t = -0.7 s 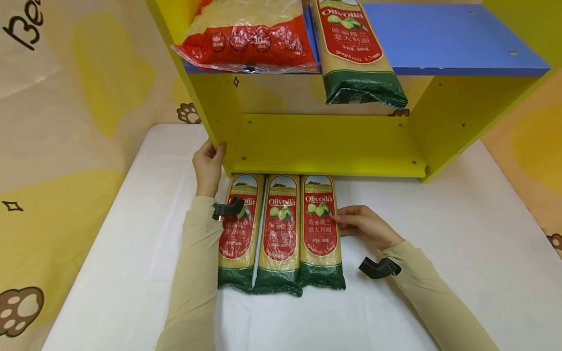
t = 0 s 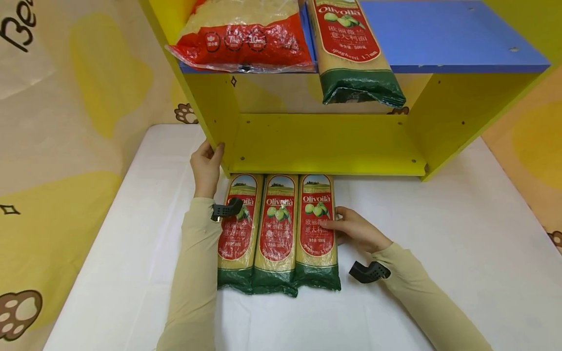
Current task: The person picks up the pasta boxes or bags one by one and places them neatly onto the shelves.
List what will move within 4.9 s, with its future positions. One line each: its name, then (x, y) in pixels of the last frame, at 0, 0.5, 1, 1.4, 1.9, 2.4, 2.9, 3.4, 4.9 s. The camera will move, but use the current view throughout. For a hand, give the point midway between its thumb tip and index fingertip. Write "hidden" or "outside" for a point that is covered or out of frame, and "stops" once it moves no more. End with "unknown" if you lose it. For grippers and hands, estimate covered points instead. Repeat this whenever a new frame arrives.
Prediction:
green-ended spaghetti bag: (317, 225) (317, 226) (319, 232) (322, 241) (325, 244) (324, 245) (325, 247) (332, 252) (426, 216)
right hand: (320, 221) (320, 221) (322, 228) (325, 237) (326, 241) (325, 241) (326, 242) (333, 246) (440, 213)

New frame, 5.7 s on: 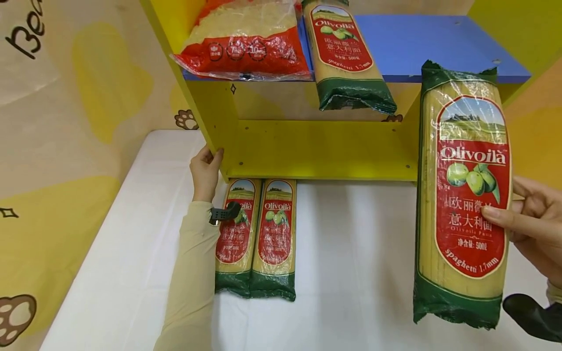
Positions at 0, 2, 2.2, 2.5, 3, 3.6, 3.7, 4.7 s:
green-ended spaghetti bag: (464, 193) (437, 59) (434, 54) (430, 48) (429, 43) (427, 46) stops
right hand: (480, 191) (450, 43) (443, 40) (438, 37) (436, 35) (451, 41) (460, 46) (424, 129)

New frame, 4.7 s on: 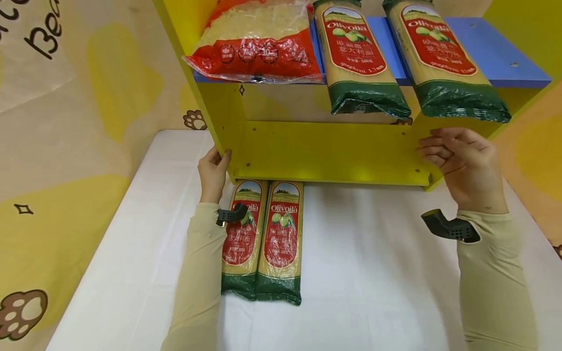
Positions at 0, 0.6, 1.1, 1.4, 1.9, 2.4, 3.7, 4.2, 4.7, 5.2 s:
right hand: (437, 134) (364, 190) (342, 211) (330, 219) (324, 222) (310, 229) (300, 226) (294, 229) (288, 232) (292, 235)

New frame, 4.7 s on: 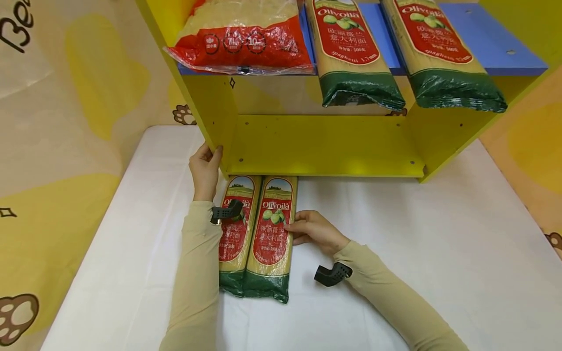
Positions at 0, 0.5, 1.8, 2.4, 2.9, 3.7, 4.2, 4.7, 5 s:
green-ended spaghetti bag: (271, 233) (273, 235) (290, 260) (292, 255) (296, 231) (311, 171) (308, 158) (303, 154) (303, 154)
right hand: (283, 228) (287, 232) (295, 255) (303, 246) (304, 222) (320, 165) (316, 151) stops

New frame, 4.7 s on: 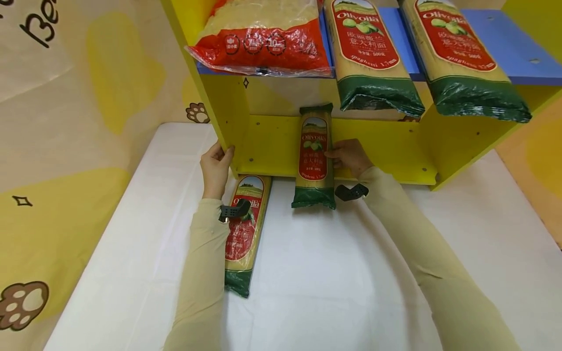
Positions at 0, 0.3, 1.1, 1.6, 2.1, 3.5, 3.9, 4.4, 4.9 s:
right hand: (322, 152) (325, 154) (329, 161) (331, 181) (325, 202) (258, 230) (255, 228) (250, 230) (262, 235)

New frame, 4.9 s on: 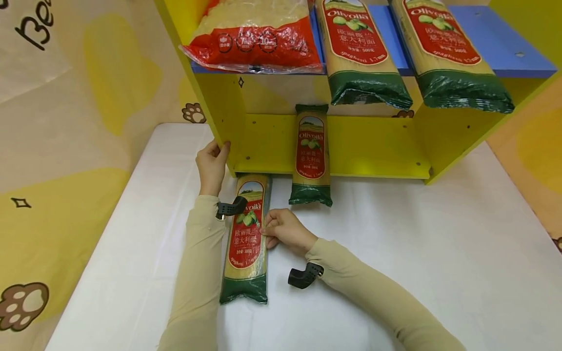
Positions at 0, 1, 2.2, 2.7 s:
green-ended spaghetti bag: (247, 234) (280, 245) (370, 174) hidden
right hand: (259, 232) (285, 240) (378, 170) unknown

